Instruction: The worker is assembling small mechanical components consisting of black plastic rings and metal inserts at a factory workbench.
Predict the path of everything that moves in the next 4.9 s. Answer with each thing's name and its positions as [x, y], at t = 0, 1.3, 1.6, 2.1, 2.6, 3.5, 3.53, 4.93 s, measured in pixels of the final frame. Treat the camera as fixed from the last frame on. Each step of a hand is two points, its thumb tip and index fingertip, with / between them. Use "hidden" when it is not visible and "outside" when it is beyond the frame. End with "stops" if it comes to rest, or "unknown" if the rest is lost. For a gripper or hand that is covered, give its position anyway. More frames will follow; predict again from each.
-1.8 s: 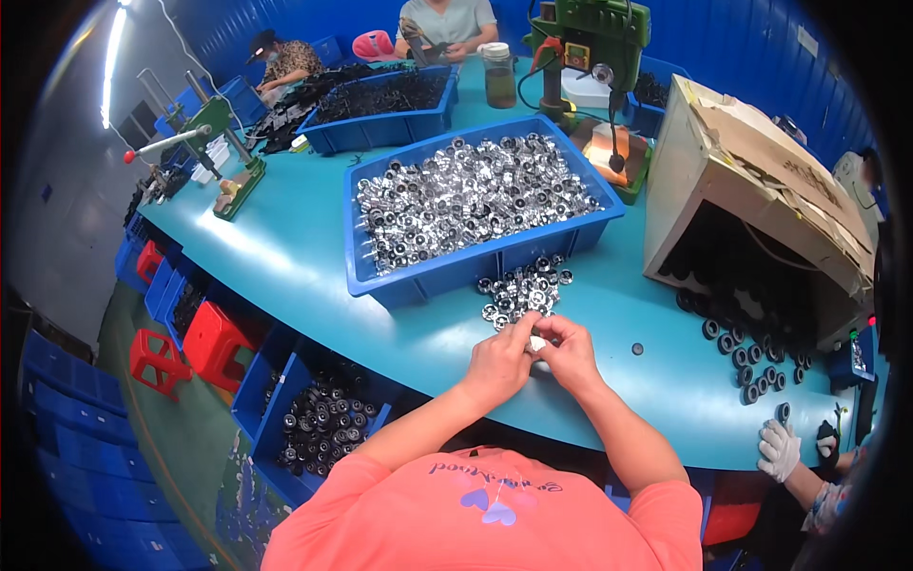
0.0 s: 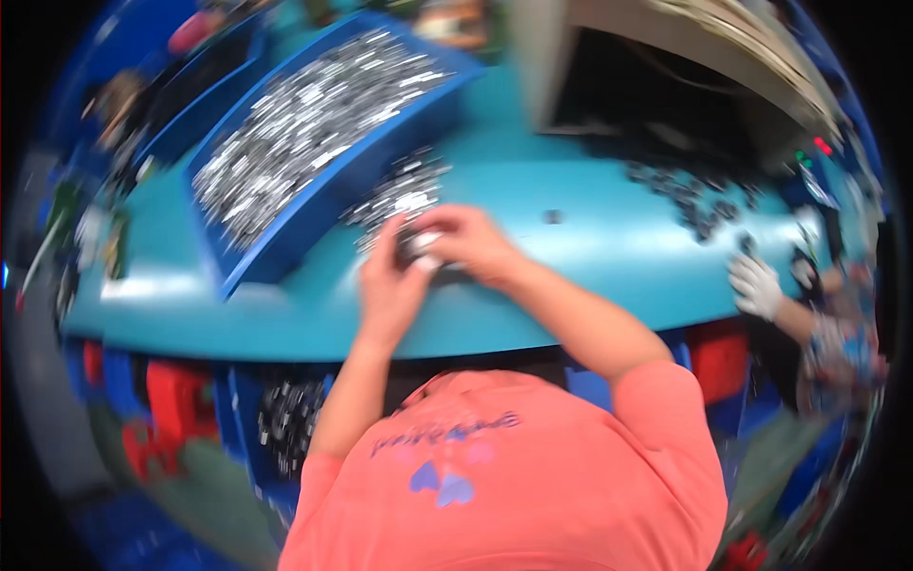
left hand: [430, 260]/[410, 221] [423, 243]/[409, 212] [429, 246]/[414, 214] [423, 246]/[406, 215] [436, 247]/[414, 206] [442, 248]/[416, 214] [442, 248]/[416, 214] [527, 285]/[549, 279]
right hand: [422, 248]/[411, 234] [414, 243]/[404, 228] [419, 243]/[409, 230] [416, 245]/[405, 230] [433, 245]/[416, 222] [438, 234]/[421, 221] [438, 236]/[421, 221] [542, 108]/[536, 78]

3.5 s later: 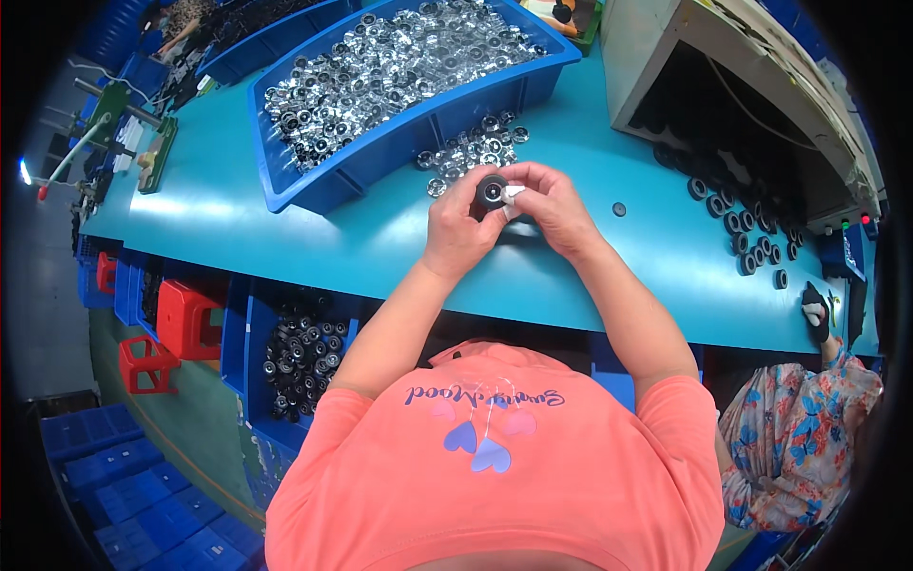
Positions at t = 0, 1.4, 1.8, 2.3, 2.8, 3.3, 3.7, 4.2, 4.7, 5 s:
black plastic ring: hidden hidden hidden [622, 147] [506, 169] [497, 172] [513, 157] [522, 160] [525, 160] [541, 168]
shiny metal insert: hidden hidden hidden hidden hidden hidden [544, 162] [554, 158] [551, 163] [563, 166]
left hand: [511, 207]/[495, 169] [580, 264]/[602, 263] [573, 252]/[598, 248] [575, 199]/[577, 158] [517, 191]/[510, 143] [511, 195]/[501, 152] [521, 170]/[514, 135] [492, 140]/[531, 140] [504, 150]/[526, 141] [523, 159]/[536, 151]
right hand: [511, 195]/[497, 178] [622, 107]/[622, 78] [631, 91]/[639, 92] [623, 169]/[630, 135] [533, 179]/[523, 141] [515, 199]/[512, 174] [537, 176]/[531, 151] [551, 166]/[538, 144] [549, 163]/[533, 158] [559, 161]/[550, 169]

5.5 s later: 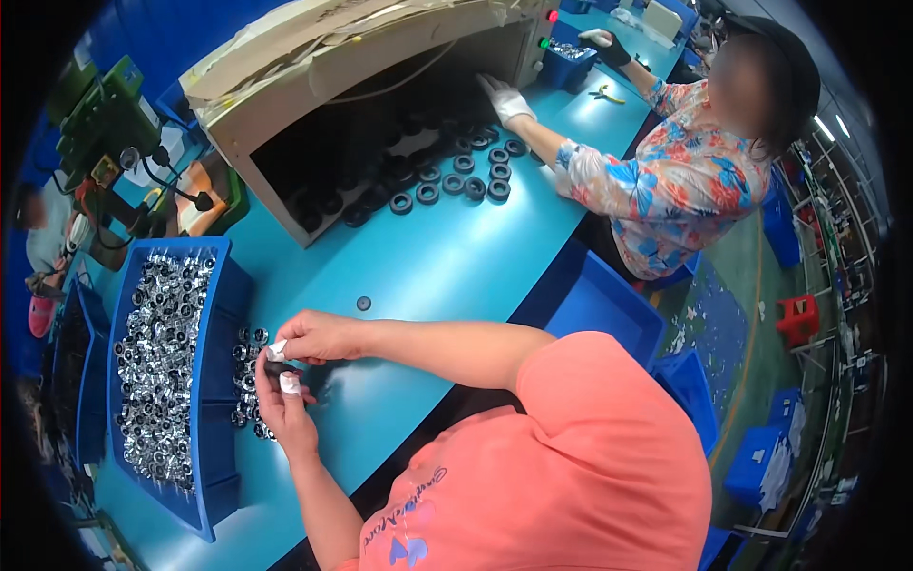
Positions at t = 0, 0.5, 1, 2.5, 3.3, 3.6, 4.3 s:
black plastic ring: [278, 371] [264, 385] stops
shiny metal insert: [284, 348] [274, 356] [274, 359] [275, 373] stops
left hand: [286, 374]/[265, 351] [261, 387]/[257, 365] [255, 385]/[257, 365] stops
right hand: [276, 356]/[288, 364] [280, 366]/[269, 364] [284, 372]/[270, 355] [286, 394]/[269, 370] stops

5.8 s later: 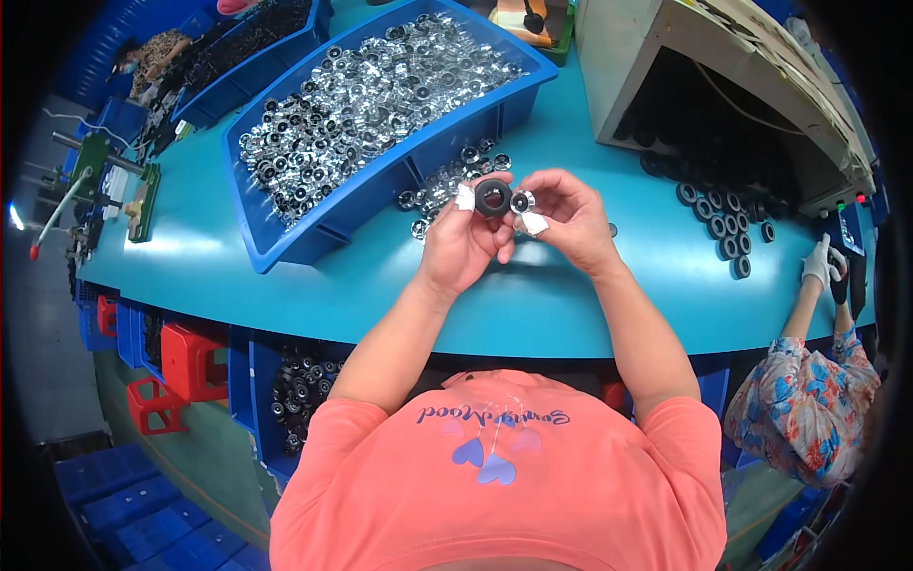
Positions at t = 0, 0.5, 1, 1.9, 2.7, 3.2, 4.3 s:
left hand: [458, 183]/[506, 178] [474, 189]/[510, 182] [487, 195]/[512, 181] [487, 204]/[495, 185] [474, 192]/[484, 179] [473, 187]/[485, 173] [502, 212]/[506, 172]
right hand: [520, 222]/[522, 189] [527, 215]/[529, 184] [520, 224]/[521, 200] [502, 209]/[498, 207] [496, 207]/[486, 195] [496, 202]/[489, 189] [493, 205]/[497, 190]

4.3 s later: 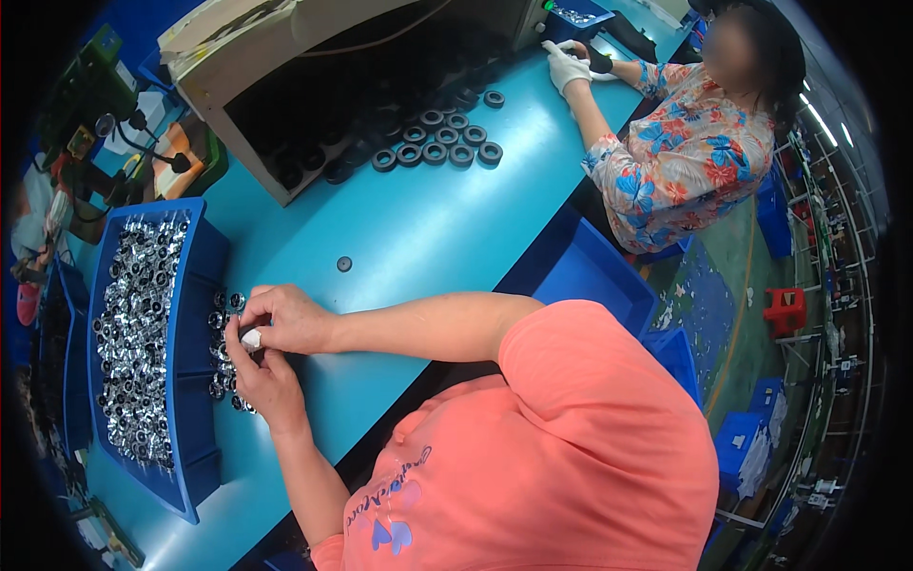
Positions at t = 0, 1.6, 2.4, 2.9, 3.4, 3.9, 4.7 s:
left hand: [262, 342]/[235, 315] [264, 348]/[237, 322] [265, 345]/[234, 321] [245, 348]/[239, 327] [280, 338]/[244, 312] stops
right hand: [252, 344]/[247, 329] [255, 356]/[251, 340] [250, 344]/[245, 336] [249, 337]/[251, 338] [263, 328]/[252, 321] [268, 332]/[260, 320] [257, 315]/[245, 318]

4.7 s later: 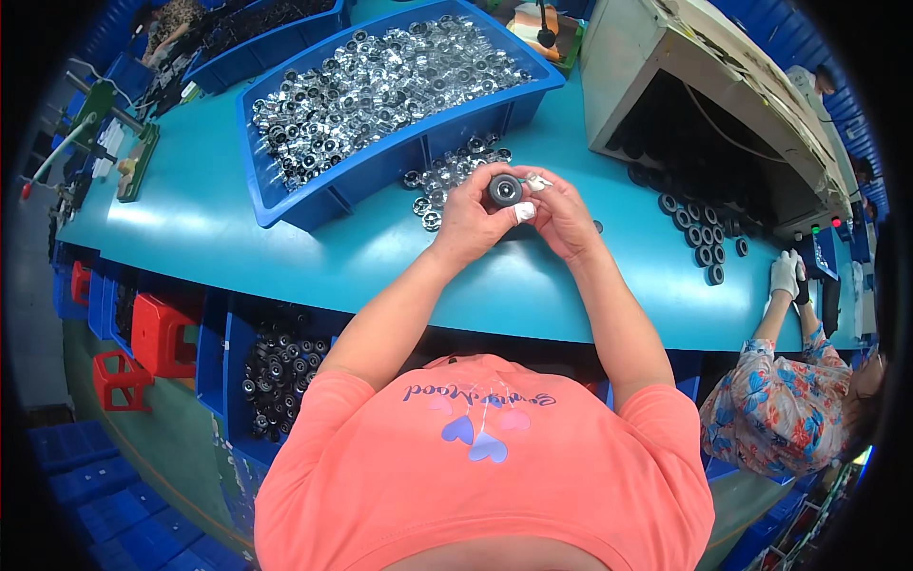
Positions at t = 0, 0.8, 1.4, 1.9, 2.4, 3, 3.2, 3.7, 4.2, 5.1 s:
shiny metal insert: [505, 190] [512, 194] [514, 194] [516, 187] [528, 198] [517, 198] [509, 198] hidden hidden hidden
left hand: [527, 210]/[518, 177] [523, 217]/[515, 181] [500, 189]/[517, 179] [525, 208]/[522, 171] [533, 225]/[528, 185] [514, 218]/[512, 182] [511, 215]/[512, 181] [271, 369]/[251, 342] [389, 283]/[383, 260] [399, 283]/[400, 271]
right hand: [530, 182]/[511, 172] [531, 206]/[522, 175] [532, 193]/[527, 172] [537, 191]/[527, 178] [532, 190]/[519, 178] [530, 205]/[518, 186] [527, 212]/[514, 188] [617, 154]/[620, 127] [612, 85]/[609, 74] [617, 62]/[625, 52]

